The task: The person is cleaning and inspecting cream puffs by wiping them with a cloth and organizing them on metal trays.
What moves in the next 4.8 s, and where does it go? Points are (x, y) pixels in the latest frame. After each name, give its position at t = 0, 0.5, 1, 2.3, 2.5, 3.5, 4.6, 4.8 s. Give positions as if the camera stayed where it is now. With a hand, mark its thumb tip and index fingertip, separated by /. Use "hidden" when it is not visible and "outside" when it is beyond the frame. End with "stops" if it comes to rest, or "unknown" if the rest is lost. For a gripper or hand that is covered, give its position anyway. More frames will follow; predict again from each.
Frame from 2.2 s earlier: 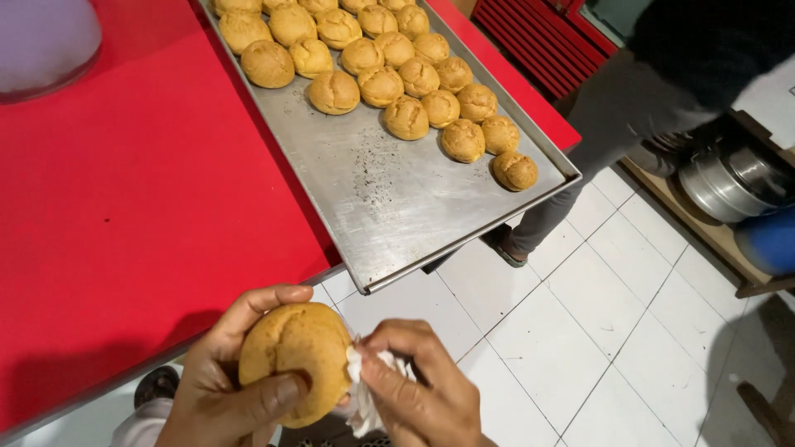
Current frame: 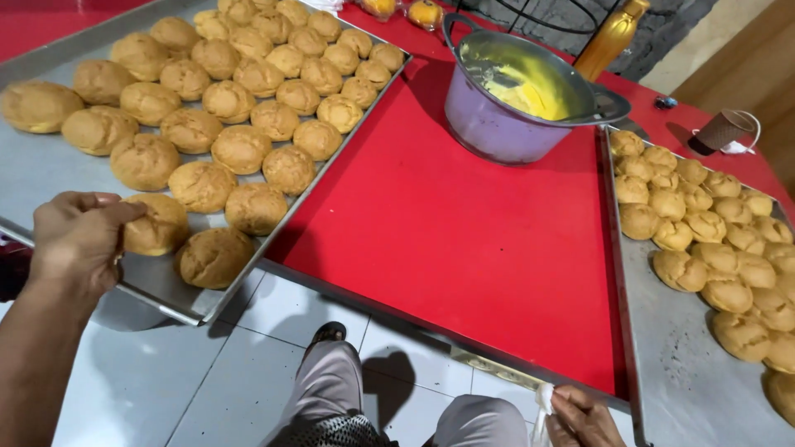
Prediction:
white wiping cloth: (543, 416) outside outside outside outside outside outside outside
golden cream puff: (742, 335) (742, 335) (742, 335) (742, 335) (742, 335) (760, 390) (646, 419) (656, 441)
right hand: (553, 422)/(553, 395) (551, 430)/(546, 396) outside/(588, 430) outside outside outside outside outside

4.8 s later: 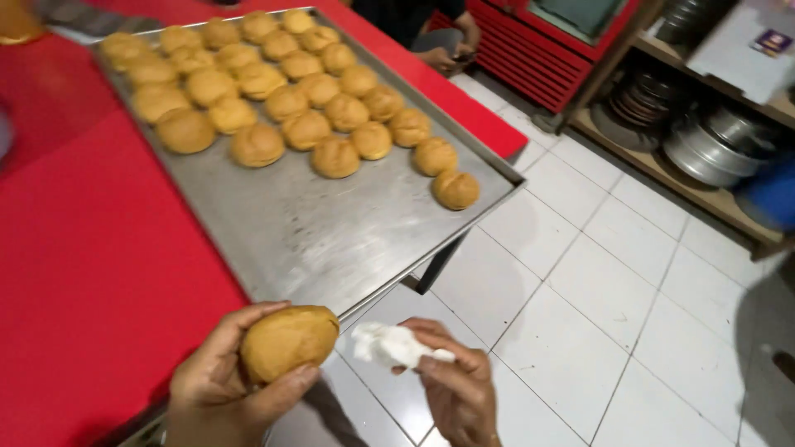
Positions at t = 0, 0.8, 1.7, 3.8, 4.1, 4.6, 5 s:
white wiping cloth: (393, 346) (224, 404) (274, 390) (231, 404) (316, 388) (397, 358) (399, 353)
golden cream puff: (289, 343) (142, 430) (177, 426) hidden hidden hidden hidden
golden cream puff: (256, 145) (256, 145) (256, 145) (256, 145) (256, 145) (256, 145) (270, 155)
left hand: (313, 371)/(284, 311) (156, 441)/(152, 386) (131, 421)/(183, 375) unknown
right hand: (420, 365)/(415, 336) (266, 435)/(236, 404) (317, 436)/(303, 378) (270, 400)/(252, 376) (351, 412)/(332, 366) (417, 363)/(406, 344) (404, 367)/(400, 340)

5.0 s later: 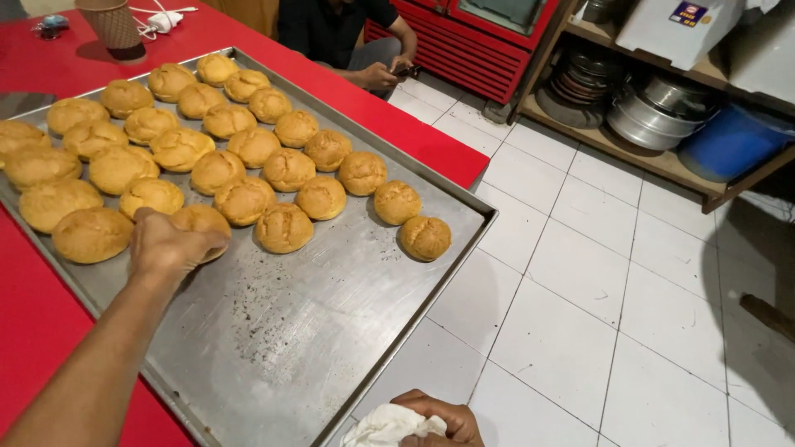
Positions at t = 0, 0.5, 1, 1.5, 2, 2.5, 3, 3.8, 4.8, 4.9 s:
white wiping cloth: (390, 427) (384, 406) outside outside outside outside outside outside outside outside
golden cream puff: (201, 231) (236, 433) outside outside outside outside hidden hidden hidden hidden
left hand: (227, 241)/(155, 221) outside/(229, 354) outside outside outside outside unknown
right hand: (398, 443)/(389, 410) (406, 434)/(390, 387) outside outside outside outside outside outside outside outside

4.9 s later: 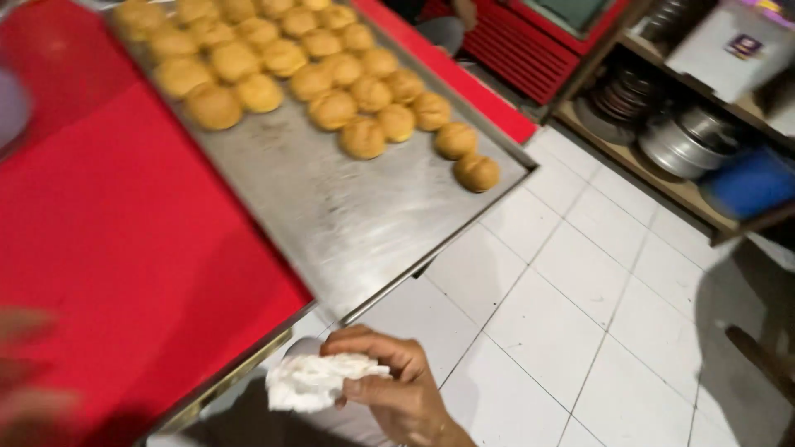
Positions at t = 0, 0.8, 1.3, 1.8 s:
white wiping cloth: (318, 380) (430, 334) (447, 326) (456, 317)
golden cream puff: (363, 137) (363, 137) (361, 141) (399, 160)
left hand: (193, 399)/(169, 313) (339, 149)/(308, 149) (363, 128)/(321, 138) (395, 190)/(368, 144)
right hand: (343, 389)/(327, 355) (434, 338)/(427, 325) (446, 337)/(446, 320) (471, 322)/(465, 314)

